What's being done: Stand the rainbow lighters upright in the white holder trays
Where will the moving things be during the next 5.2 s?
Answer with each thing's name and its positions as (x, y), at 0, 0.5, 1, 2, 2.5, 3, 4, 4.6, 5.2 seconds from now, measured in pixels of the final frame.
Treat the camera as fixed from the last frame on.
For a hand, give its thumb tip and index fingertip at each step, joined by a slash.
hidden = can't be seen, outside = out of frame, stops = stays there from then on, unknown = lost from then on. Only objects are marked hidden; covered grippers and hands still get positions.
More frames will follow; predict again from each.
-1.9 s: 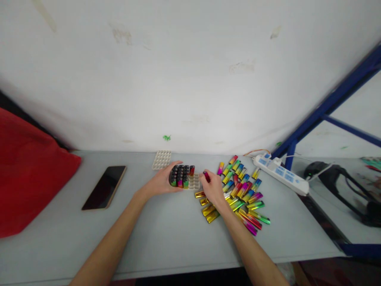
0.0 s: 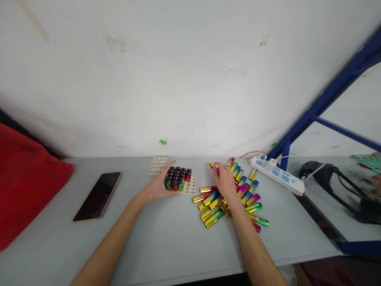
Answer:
magenta-gold lighter: (214, 168) (205, 174) (209, 176) (195, 178) (189, 181) (188, 180) (188, 181) (188, 180) hidden
green-gold lighter: (225, 172) (225, 172) (225, 172) (225, 172) (225, 172) (222, 172) hidden (201, 179) (193, 182)
right hand: (215, 169)/(213, 165) (203, 166)/(204, 172) (200, 169)/(206, 182) (191, 180)/(191, 183) (189, 183)/(192, 184) (220, 173)/(217, 169) unknown

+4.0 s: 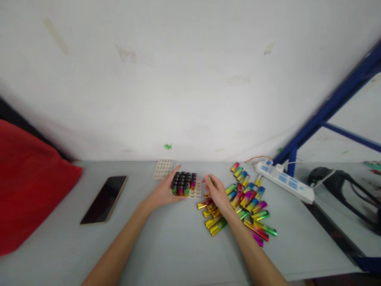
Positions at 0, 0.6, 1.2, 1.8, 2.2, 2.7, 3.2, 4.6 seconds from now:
green-gold lighter: hidden (206, 184) (198, 186) (193, 188) (193, 189) (192, 189) (193, 189) hidden
red-gold lighter: (240, 188) (240, 188) (240, 188) (240, 188) (238, 184) (237, 183) hidden (193, 190)

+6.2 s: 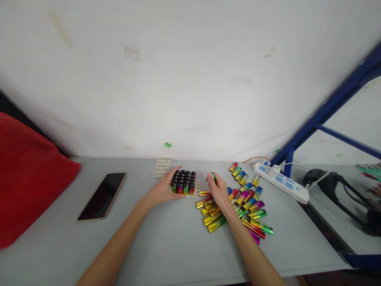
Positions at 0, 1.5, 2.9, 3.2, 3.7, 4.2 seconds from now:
green-gold lighter: (214, 178) (199, 179) (199, 178) (198, 178) hidden hidden
red-gold lighter: (233, 167) (233, 167) (210, 170) (211, 177) (205, 178) (202, 178)
right hand: (208, 171)/(208, 182) (198, 182)/(197, 183) (205, 167)/(203, 168) (202, 170)/(208, 184) (198, 175)/(201, 185) (201, 179)/(202, 185)

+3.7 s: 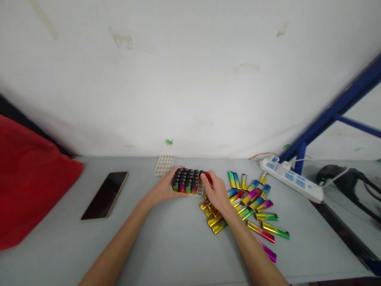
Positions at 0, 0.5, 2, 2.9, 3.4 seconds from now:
red-gold lighter: (208, 177) (205, 176) (200, 180) stops
red-gold lighter: (261, 232) (261, 232) (261, 232) (261, 232) (256, 238)
right hand: (200, 174)/(204, 183) (203, 177)/(205, 183) (220, 192)/(217, 191) (255, 221)/(252, 216) (256, 222)/(250, 214)

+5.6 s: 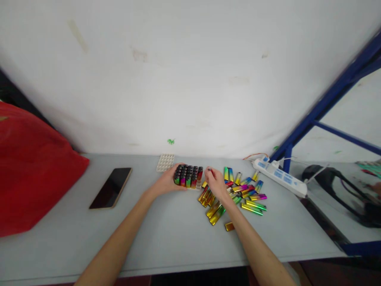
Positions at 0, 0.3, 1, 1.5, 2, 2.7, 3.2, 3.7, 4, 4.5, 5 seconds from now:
red-gold lighter: (211, 173) (207, 169) (203, 177) (201, 177) (199, 178) (200, 178) (199, 177) (200, 177) (200, 177) hidden hidden
magenta-gold lighter: (231, 226) (231, 226) (231, 226) (231, 226) (236, 221) (231, 178) (219, 178) (216, 175) (212, 176) (201, 179) (200, 179)
right hand: (202, 167)/(206, 177) (202, 167)/(203, 174) (198, 179)/(198, 180) (197, 179)/(198, 178) (234, 220)/(229, 215) (224, 171)/(217, 178) (206, 174)/(212, 188) (206, 175)/(208, 184) (204, 178)/(206, 186) (197, 184)/(200, 184) (235, 183)/(233, 182)

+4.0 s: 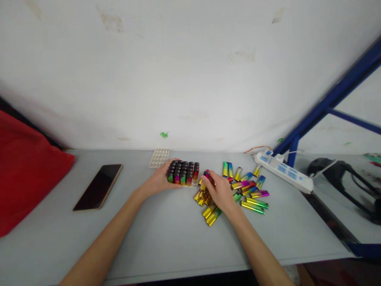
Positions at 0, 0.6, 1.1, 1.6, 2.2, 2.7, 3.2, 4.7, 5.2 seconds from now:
white holder tray with lighters: (183, 177) (184, 177) (183, 177) (184, 177) (184, 178) (183, 178) (184, 178) (186, 161) (186, 161)
empty white holder tray: (159, 158) (159, 158) (159, 158) (159, 158) (159, 158) (159, 158) (159, 158) (162, 156) (170, 188)
magenta-gold lighter: (207, 176) (197, 177) (196, 177) (196, 177) (195, 178) (195, 177) (196, 178) hidden hidden
blue-gold lighter: (206, 189) (206, 189) (206, 189) (206, 188) (205, 178) (209, 180) (208, 176) (196, 161) (196, 161)
left hand: (182, 187)/(180, 161) (182, 187)/(181, 161) (182, 187)/(181, 161) (183, 187)/(181, 161) (182, 187)/(181, 161) (182, 187)/(180, 162) (182, 187)/(180, 161) (165, 169)/(156, 152) (159, 204)/(155, 200)
right hand: (201, 175)/(203, 183) (194, 180)/(198, 181) (235, 179)/(233, 178) (209, 188)/(205, 186) (204, 164)/(199, 168) (198, 172)/(207, 186) (202, 174)/(203, 180) (215, 171)/(213, 165) (220, 170)/(218, 165)

